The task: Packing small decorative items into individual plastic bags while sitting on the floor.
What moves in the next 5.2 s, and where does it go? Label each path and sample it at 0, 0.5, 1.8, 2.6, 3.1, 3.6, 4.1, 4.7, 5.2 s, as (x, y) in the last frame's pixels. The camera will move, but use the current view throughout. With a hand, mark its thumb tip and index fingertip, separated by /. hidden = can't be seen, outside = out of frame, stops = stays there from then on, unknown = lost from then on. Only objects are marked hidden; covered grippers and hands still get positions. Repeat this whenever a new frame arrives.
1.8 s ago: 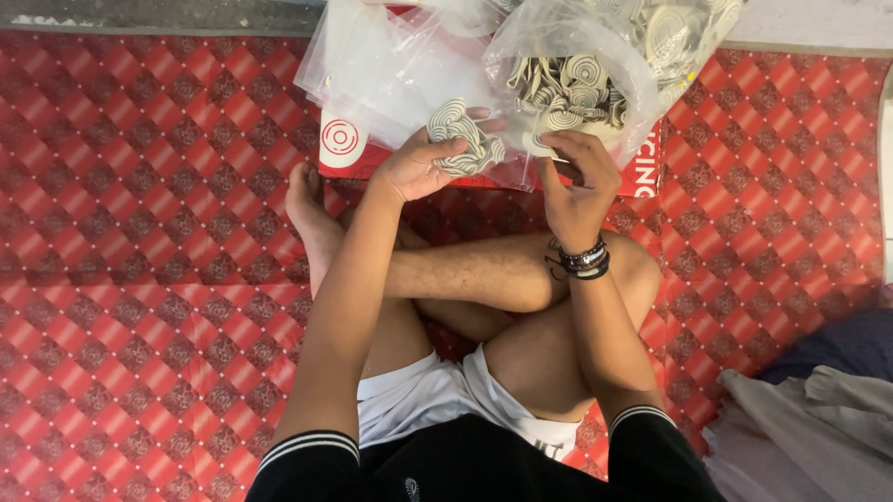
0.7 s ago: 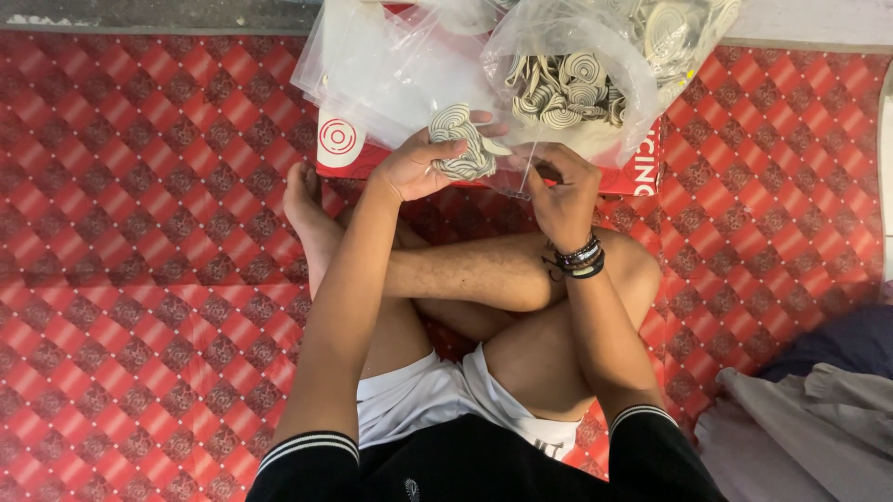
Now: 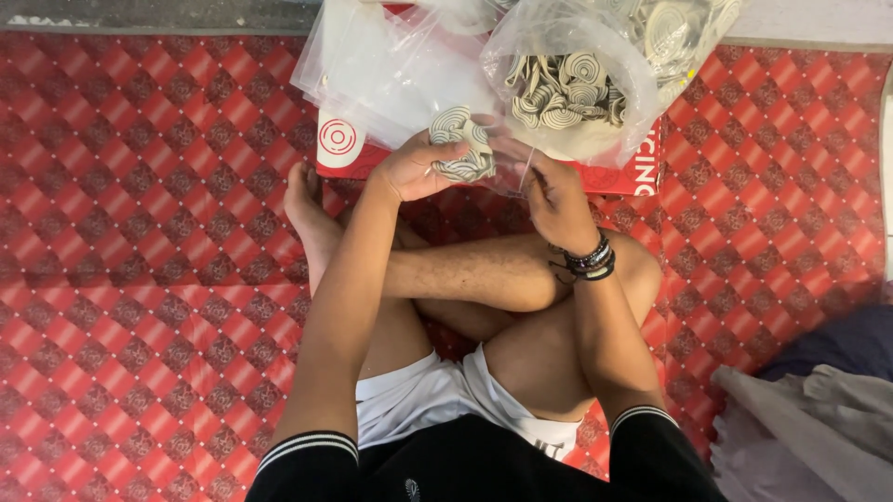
cream spiral-striped chip: hidden hidden hidden hidden (562, 115) (557, 137) (511, 155) (505, 152) (508, 140)
left hand: (465, 143)/(485, 117) (464, 147)/(479, 127) (472, 151)/(492, 122) (447, 124)/(478, 117) (448, 137)/(475, 119) (456, 132)/(477, 110) (462, 142)/(482, 115) (465, 151)/(485, 121) (468, 148)/(482, 124)
right hand: (522, 168)/(504, 144) (541, 160)/(513, 144) (553, 143)/(522, 131) (532, 139)/(539, 101) (543, 128)/(564, 88) (555, 135)/(582, 122) (528, 153)/(538, 134) (533, 152)/(538, 136) (538, 151)/(540, 134)

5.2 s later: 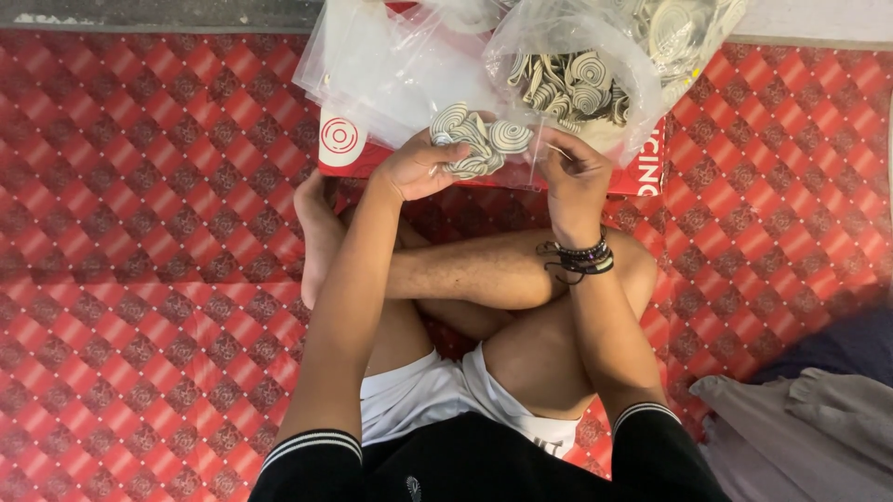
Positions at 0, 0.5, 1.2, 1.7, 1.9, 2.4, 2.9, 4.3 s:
cream spiral-striped chip: (509, 137) (491, 135) (473, 129) (471, 120) (473, 119) (472, 118) (474, 123) (474, 130)
cream spiral-striped chip: hidden hidden hidden (561, 135) (561, 136) (558, 128) (517, 139) hidden
right hand: (540, 148)/(542, 131) (522, 145)/(522, 136) (535, 147)/(523, 132) (553, 144)/(562, 108) (554, 141)/(557, 115) (564, 131)/(578, 128) (534, 154)/(538, 141) (528, 159)/(499, 132)

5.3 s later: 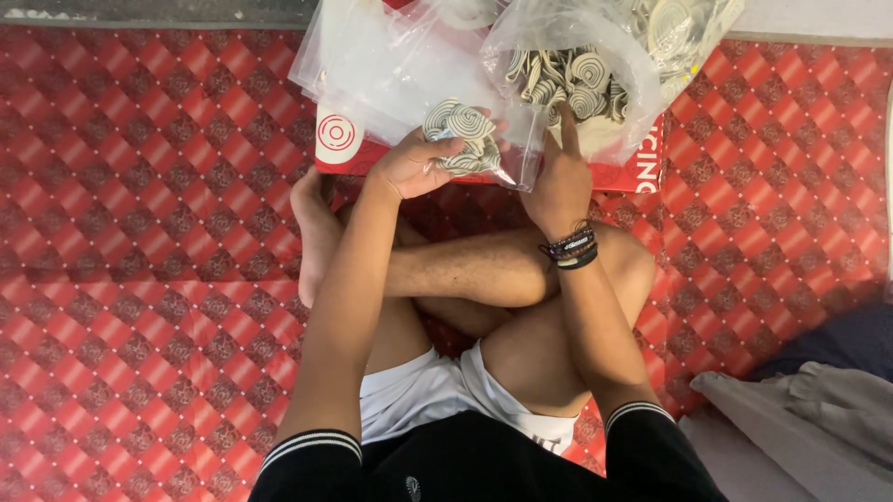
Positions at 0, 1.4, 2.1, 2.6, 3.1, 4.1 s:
small spiral-striped chip piece: hidden (548, 123) (514, 126) (489, 136) hidden hidden
left hand: (463, 140)/(485, 108) (460, 137)/(483, 107) (461, 148)/(476, 129) (465, 151)/(480, 131) (464, 147)/(476, 125) (465, 148)/(481, 120)
right hand: (512, 148)/(534, 126) (554, 132)/(572, 135) (540, 148)/(539, 127) (526, 159)/(505, 132) (551, 145)/(522, 123) (540, 141)/(524, 122)

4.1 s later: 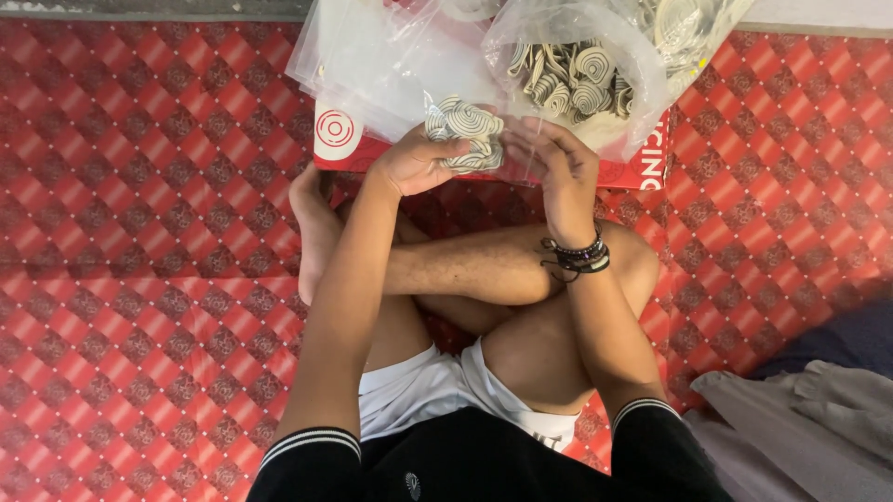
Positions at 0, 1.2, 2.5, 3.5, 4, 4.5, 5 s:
right hand: (542, 137)/(527, 118) (528, 149)/(514, 113) (524, 144)/(506, 128) (535, 147)/(539, 97) (538, 142)/(561, 93) (549, 134)/(560, 96) (534, 136)/(546, 102)

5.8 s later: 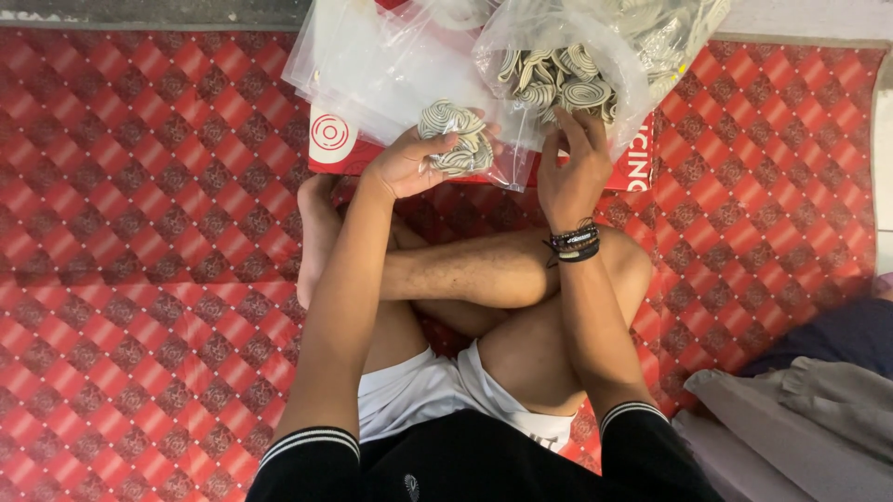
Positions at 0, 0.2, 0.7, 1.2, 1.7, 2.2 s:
small spiral-striped chip piece: hidden hidden hidden (551, 125) (506, 148) (486, 142)
right hand: (556, 131)/(555, 109) (554, 129)/(556, 106) (560, 123)/(549, 110) (568, 127)/(561, 110) (530, 159)/(523, 148) (505, 155)/(498, 139)

